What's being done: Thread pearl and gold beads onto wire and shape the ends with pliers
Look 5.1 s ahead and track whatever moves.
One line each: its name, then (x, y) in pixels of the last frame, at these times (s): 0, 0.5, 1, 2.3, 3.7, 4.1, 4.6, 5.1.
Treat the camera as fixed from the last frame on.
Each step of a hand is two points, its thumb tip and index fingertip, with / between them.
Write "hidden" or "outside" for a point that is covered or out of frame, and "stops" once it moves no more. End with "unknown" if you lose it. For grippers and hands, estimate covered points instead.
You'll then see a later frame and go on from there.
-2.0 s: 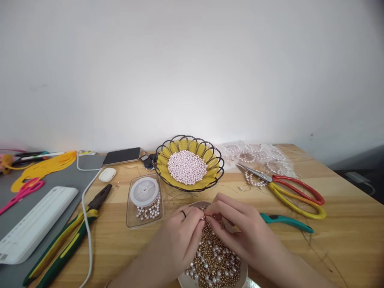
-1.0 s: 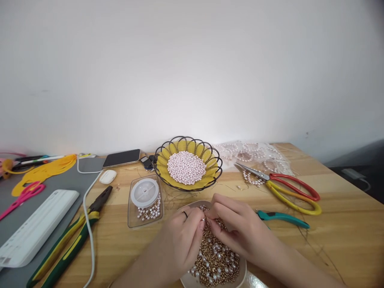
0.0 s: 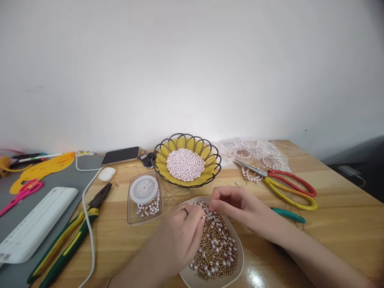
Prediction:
pearl and gold bead strand: (204, 216) (207, 222) (208, 223) (207, 219) (203, 216) (195, 207) stops
left hand: (200, 218)/(203, 230) (201, 224)/(203, 235) (202, 224)/(205, 236) (202, 219)/(204, 234) (201, 216)/(202, 227) (188, 203)/(191, 219) (190, 203)/(192, 218) (192, 204)/(193, 219)
right hand: (206, 202)/(216, 213) (207, 225)/(214, 226) (212, 231)/(215, 227) (197, 219)/(213, 220) (204, 216)/(217, 230) (207, 207)/(212, 222) (204, 231)/(208, 242) (207, 207)/(210, 213)

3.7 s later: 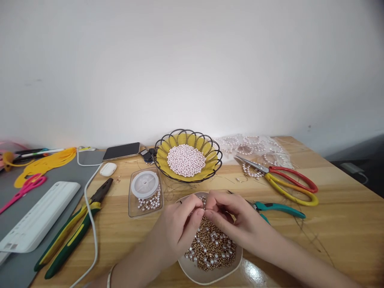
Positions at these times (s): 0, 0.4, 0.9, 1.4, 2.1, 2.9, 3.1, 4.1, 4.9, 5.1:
pearl and gold bead strand: (203, 210) (195, 202) (195, 203) (198, 202) (195, 200) (194, 201) (195, 201) (195, 201) (197, 202) (200, 204)
left hand: (201, 211)/(201, 221) (189, 198)/(191, 214) (190, 198)/(192, 213) (192, 198)/(193, 214) (193, 194)/(191, 213) (192, 194)/(190, 214) (193, 194)/(191, 214) (193, 195)/(191, 214) (196, 197)/(193, 217) (199, 199)/(195, 221)
right hand: (204, 210)/(216, 224) (207, 202)/(212, 216) (204, 225)/(208, 236) (207, 202)/(210, 207) (231, 197)/(227, 204) (230, 195)/(227, 202) (230, 196)/(226, 202) (229, 195)/(225, 201) (230, 195)/(226, 202) (223, 197)/(220, 203)

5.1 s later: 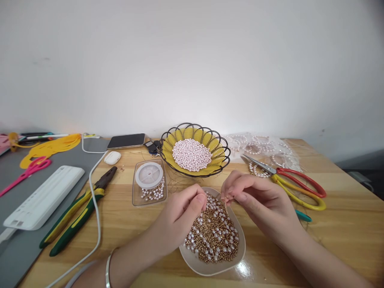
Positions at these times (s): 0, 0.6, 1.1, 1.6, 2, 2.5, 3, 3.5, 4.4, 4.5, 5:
pearl and gold bead strand: (207, 198) (204, 201) (206, 206) (208, 202) (209, 203) (204, 200) (213, 206) (216, 206) (217, 207) stops
left hand: (206, 193)/(200, 214) (200, 186)/(197, 207) (199, 186)/(197, 207) (200, 186)/(197, 206) (200, 186)/(197, 205) (202, 186)/(198, 207) (212, 197)/(207, 218) (213, 202)/(211, 210) (207, 196)/(209, 207) (207, 194)/(216, 212) (207, 196)/(203, 211)
right hand: (234, 192)/(231, 198) (208, 211)/(205, 209) (209, 218)/(207, 217) (211, 222)/(212, 224) (210, 226)/(214, 223) (208, 211)/(209, 203) (218, 206)/(221, 208) (223, 199)/(224, 203) (222, 205)/(224, 211) (221, 208)/(223, 213) (221, 208)/(224, 214)

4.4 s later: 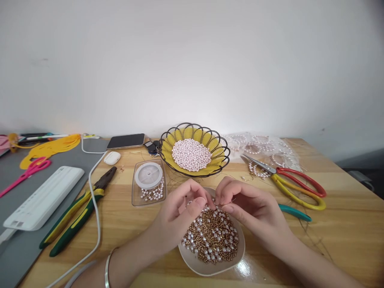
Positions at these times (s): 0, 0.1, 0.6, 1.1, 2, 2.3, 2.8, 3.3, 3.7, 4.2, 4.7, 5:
red and yellow handled scissors: (280, 175) (280, 175) (280, 175) (280, 175) (280, 175) (280, 175) (280, 175) (280, 175) (280, 175) (279, 176) (291, 186) (307, 199)
pearl and gold bead strand: (217, 207) (217, 208) (216, 210) (216, 210) (216, 216) (214, 218) (215, 210) (210, 209) (203, 206) (204, 206) (203, 206) (202, 203)
left hand: (207, 196)/(209, 207) (207, 194)/(215, 212) (206, 196)/(202, 211) (210, 202)/(210, 208) (224, 227)/(210, 224) (228, 232)/(201, 234) (212, 203)/(213, 235) (204, 200)/(198, 225) (201, 197)/(194, 222) (204, 197)/(196, 222) (202, 197)/(193, 223) (201, 195)/(192, 220)
right hand: (221, 205)/(223, 211) (221, 208)/(223, 213) (220, 208)/(223, 215) (222, 206)/(223, 212) (221, 209)/(225, 215) (220, 215)/(223, 221) (221, 204)/(226, 211) (226, 207)/(227, 219) (260, 185)/(252, 189) (289, 178)/(288, 178) unknown

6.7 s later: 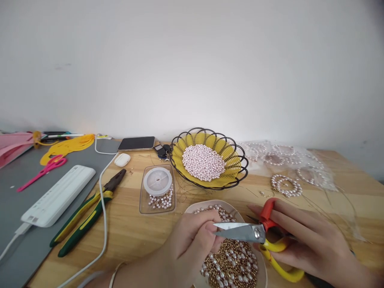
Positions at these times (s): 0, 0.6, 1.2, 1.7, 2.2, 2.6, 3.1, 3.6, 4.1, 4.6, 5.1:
red and yellow handled scissors: (266, 234) (265, 235) (261, 233) (261, 226) (262, 228) (263, 228) (262, 228) (261, 230) (301, 208) (288, 195) (273, 181)
pearl and gold bead strand: (214, 225) (213, 225) (210, 218) (211, 219) (213, 222) (212, 222) (211, 222) (211, 220) (217, 230) (222, 233) (212, 222)
left hand: (222, 216)/(212, 249) (218, 217)/(209, 249) (214, 211)/(205, 243) (208, 207)/(204, 237) (215, 215)/(211, 245) (215, 214)/(210, 245) (214, 215)/(210, 246) (217, 210)/(209, 241) (217, 230)/(215, 248) (219, 236)/(219, 251) (214, 221)/(228, 239)
right hand: (269, 225)/(266, 223) (268, 231)/(264, 226) (258, 232)/(261, 231) (258, 227)/(257, 220) (258, 226)/(258, 219) (261, 226)/(260, 220) (265, 227)/(262, 220) (259, 225)/(263, 228) (277, 200)/(294, 207) unknown

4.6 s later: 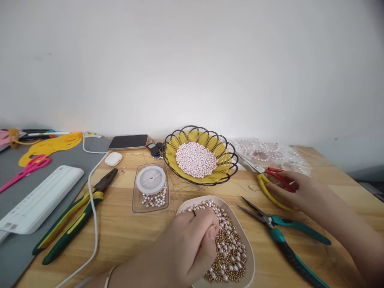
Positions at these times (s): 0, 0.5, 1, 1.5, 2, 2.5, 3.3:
red and yellow handled scissors: (273, 188) (260, 175) stops
pearl and gold bead strand: (214, 226) (205, 216) (205, 212) (211, 221) (213, 226) (212, 222) (211, 220)
left hand: (211, 230)/(211, 244) (207, 216)/(220, 232) (207, 214)/(224, 221) (209, 216)/(205, 242) (217, 230)/(234, 238) (218, 226)/(224, 247) (217, 222)/(208, 246)

